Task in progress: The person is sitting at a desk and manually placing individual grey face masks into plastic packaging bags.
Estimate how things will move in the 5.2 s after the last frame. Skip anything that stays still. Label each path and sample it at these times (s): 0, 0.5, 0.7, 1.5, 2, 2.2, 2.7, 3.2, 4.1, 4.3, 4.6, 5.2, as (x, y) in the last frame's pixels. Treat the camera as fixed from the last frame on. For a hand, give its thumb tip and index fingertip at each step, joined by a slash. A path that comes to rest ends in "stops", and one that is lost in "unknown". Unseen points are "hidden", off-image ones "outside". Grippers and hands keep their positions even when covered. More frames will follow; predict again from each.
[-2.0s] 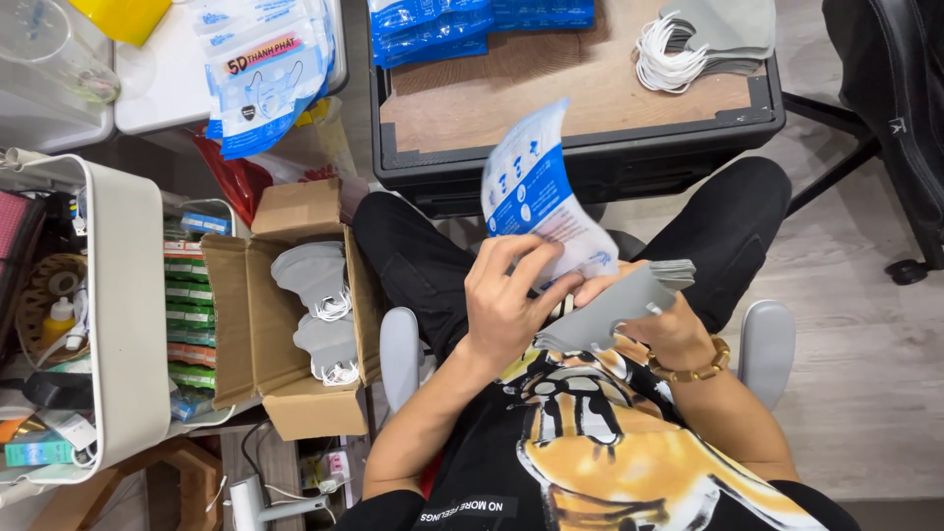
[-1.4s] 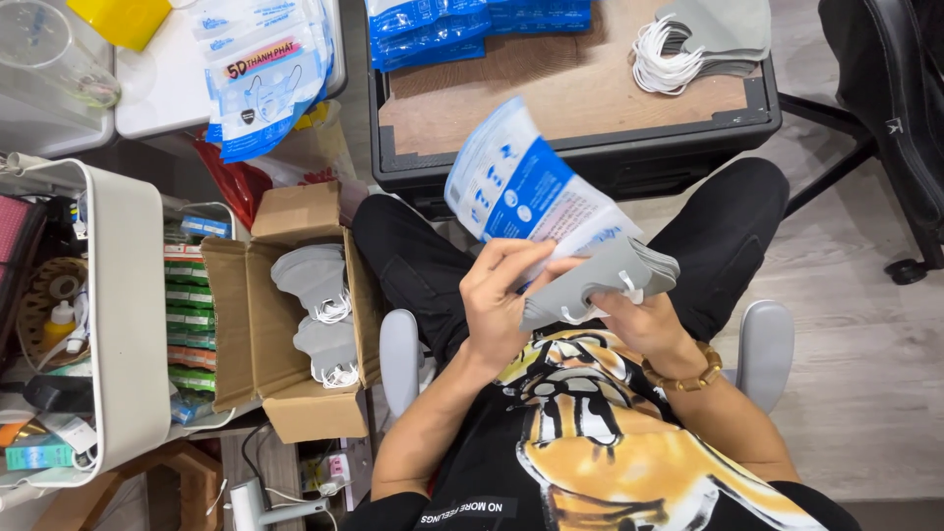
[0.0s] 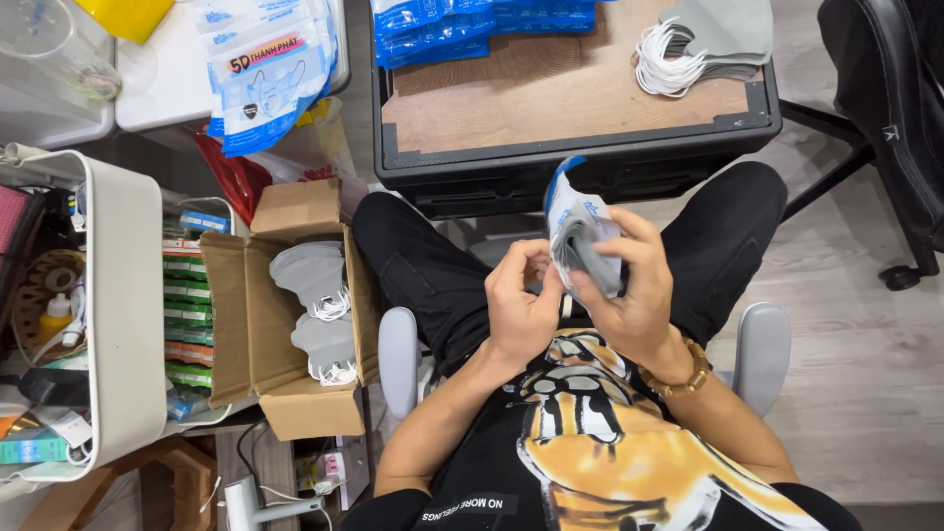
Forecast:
blue and white plastic mask bag: (572, 214) (551, 218) (535, 216) (582, 284) (576, 288) (589, 291) (621, 275) (526, 247) (438, 41) outside outside outside
left hand: (557, 257)/(557, 254) (560, 264)/(559, 259) (550, 258)/(548, 257) (565, 277)/(567, 262) (572, 288)/(565, 290) (577, 293)/(568, 292) (580, 308)/(548, 325) (566, 301)/(565, 303) (423, 63)/(402, 39) outside outside (703, 7)/(695, 9)
right hand: (571, 272)/(603, 247) (582, 258)/(598, 256) (574, 274)/(561, 250) (570, 273)/(568, 273) (574, 279)/(575, 287) (598, 273)/(605, 279) (680, 216)/(673, 213) (558, 278)/(555, 233) (576, 242)/(564, 243) (579, 250)/(579, 249) stops

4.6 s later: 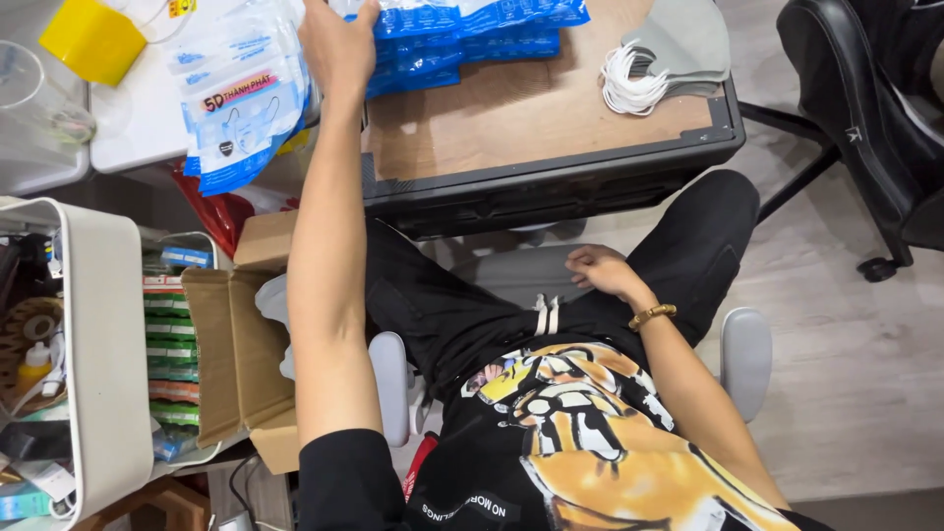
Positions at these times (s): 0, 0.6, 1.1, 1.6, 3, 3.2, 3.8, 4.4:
blue and white plastic mask bag: (413, 15) (378, 20) stops
grey face mask: hidden hidden hidden (687, 68) (555, 208) (555, 226) (568, 209) (516, 131)
grey face mask: hidden hidden hidden hidden (549, 208) (545, 221) (472, 216) (438, 209)
left hand: (370, 2)/outside (657, 31)/(651, 32) (706, 30)/(711, 31) (698, 15)/(710, 19) (565, 244)/(564, 243) (552, 249)/(559, 248) (462, 241)/(466, 243) (426, 241)/(432, 242)
right hand: (565, 262)/(567, 260) (563, 262)/(566, 259) (564, 262)/(563, 261) (564, 263)/(564, 258) (556, 255)/(568, 207) (557, 262)/(563, 215) (599, 217)/(592, 209) (531, 149)/(546, 132)

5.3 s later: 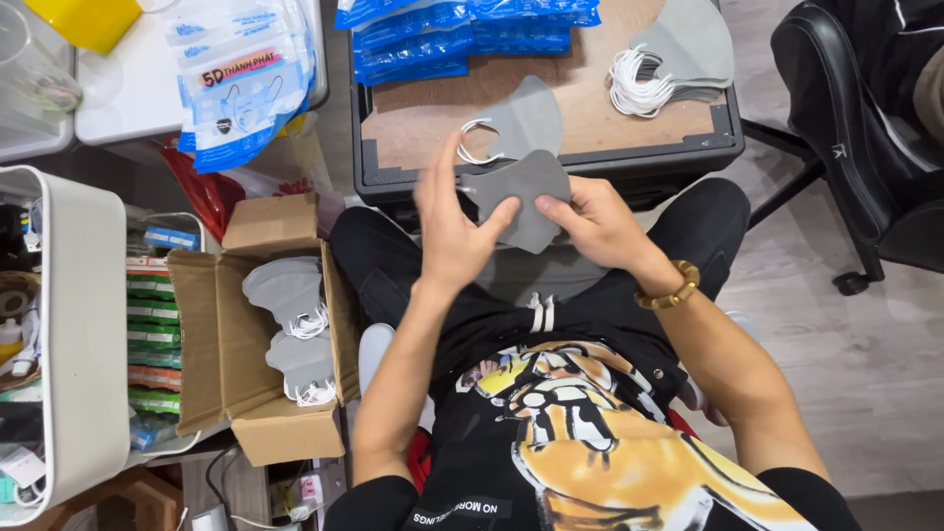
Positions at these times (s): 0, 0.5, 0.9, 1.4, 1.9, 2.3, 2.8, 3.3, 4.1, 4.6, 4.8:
grey face mask: (519, 196) (541, 104) (531, 106) (523, 118) (514, 127) stops
grey face mask: hidden hidden hidden hidden hidden hidden hidden (681, 36) (658, 40) (538, 187) (530, 204)
grey face mask: hidden hidden hidden hidden hidden hidden hidden hidden (657, 45) (533, 187) (516, 201)
left hand: (514, 199)/(456, 133) (465, 111)/(458, 96) (454, 118)/(444, 101) (456, 131)/(445, 105) (460, 129)/(444, 104) (461, 129)/(443, 102) (462, 131)/(443, 103) (464, 131)/(445, 105) (453, 119)/(440, 101) (568, 213)/(551, 203) (560, 230)/(552, 225)
right hand: (541, 198)/(535, 214) (573, 101)/(568, 102) (562, 107)/(562, 108) (556, 113)/(560, 113) (629, 67)/(624, 79) (687, 38)/(727, 20) (690, 40)/(730, 15) (693, 41)/(733, 9) (682, 8)/(702, 30) (547, 196)/(552, 190) (552, 234)/(549, 214)

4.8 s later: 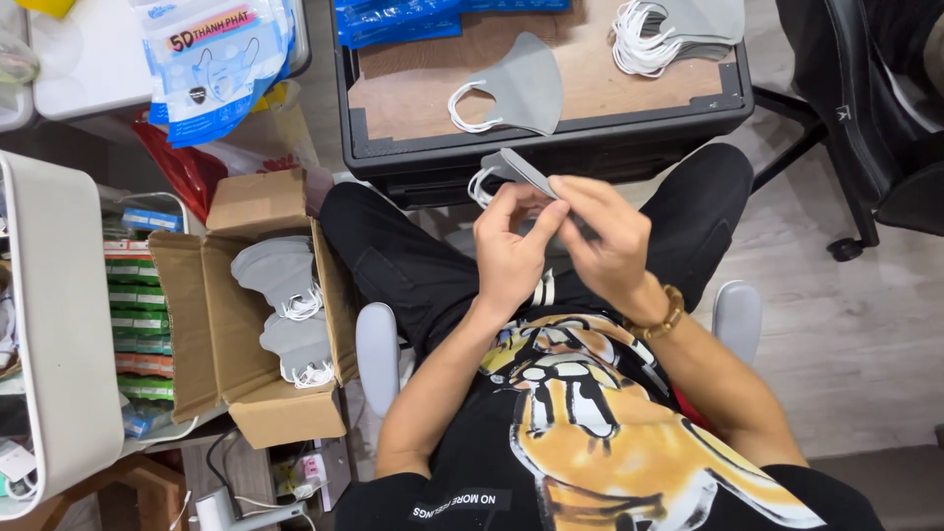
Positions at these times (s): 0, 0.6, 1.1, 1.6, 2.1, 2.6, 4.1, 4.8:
grey face mask: (531, 174) (551, 182) (534, 195) (549, 94) (512, 87) (515, 88) hidden hidden
grey face mask: (516, 171) (531, 180) (515, 186) (386, 93) (388, 97) (395, 97) (516, 88) (515, 86)
left hand: (562, 201)/(553, 196) (544, 210)/(549, 205) (532, 216)/(535, 211) (375, 105)/(352, 85) (383, 108)/(357, 83) (387, 109)/(364, 85) (440, 78)/(430, 65) (456, 97)/(445, 81)
right hand: (554, 206)/(552, 184) (555, 232)/(563, 215) (556, 222)/(561, 217) (594, 97)/(599, 92) (542, 87)/(544, 81) (541, 93)/(548, 71) (549, 82)/(549, 82) (547, 94)/(550, 92)

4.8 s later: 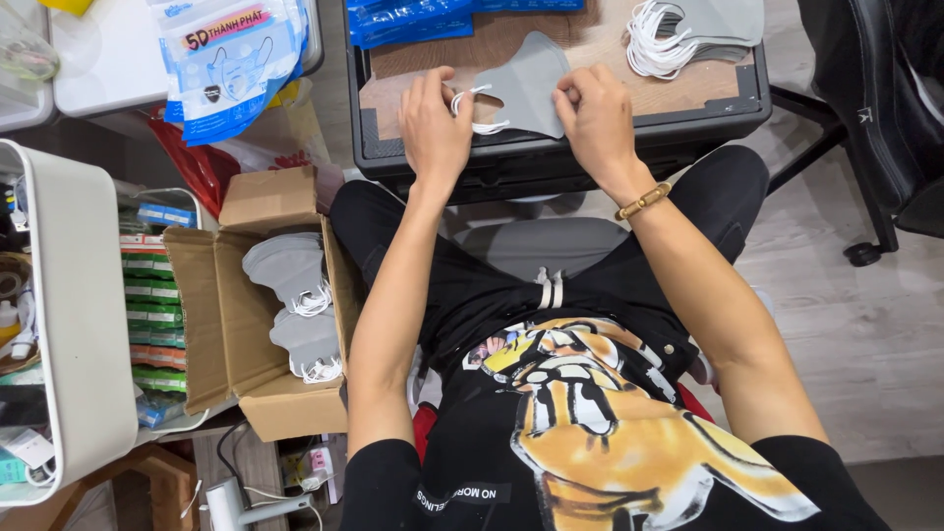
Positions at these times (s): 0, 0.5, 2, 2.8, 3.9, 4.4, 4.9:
grey face mask: hidden hidden hidden outside (546, 155) (579, 178) (553, 145)
grey face mask: hidden hidden outside outside (558, 121) (566, 97) (710, 26)
left hand: (467, 94)/(456, 78) (471, 94)/(456, 76) (470, 102)/(449, 68) (462, 96)/(447, 68) (499, 118)/(536, 121) (553, 147)/(579, 148) (517, 133)/(520, 115)

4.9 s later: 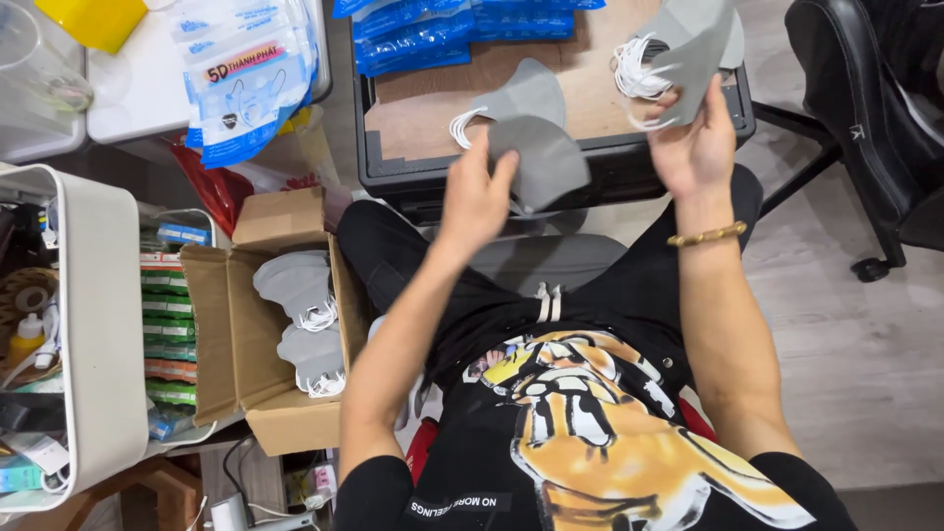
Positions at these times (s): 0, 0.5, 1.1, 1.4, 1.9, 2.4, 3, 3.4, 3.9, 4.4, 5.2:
grey face mask: (541, 162) (538, 96) (534, 108) (545, 123) (545, 123) (545, 123) hidden hidden hidden hidden hidden
grey face mask: (693, 52) (679, 53) (679, 56) (676, 56) (672, 61) (637, 70) (555, 97) (528, 106) (522, 111) (532, 113) (529, 108)
left hand: (513, 153)/(516, 137) (521, 80)/(500, 88) (517, 99)/(505, 77) (538, 75)/(502, 40) (566, 96)/(525, 54) (600, 65)/(566, 33) (528, 106)/(525, 92) (467, 100)/(443, 67) (454, 110)/(425, 78) (506, 118)/(500, 94) (528, 150)/(527, 134)
right hand: (711, 80)/(683, 60) (709, 61)/(684, 45) (710, 65)/(681, 46) (708, 67)/(681, 46) (706, 70)/(679, 53) (669, 76)/(650, 67) (585, 87)/(585, 86) (556, 103)/(563, 88) (551, 112)/(559, 96) (556, 103)/(571, 75) (702, 32)/(731, 9)

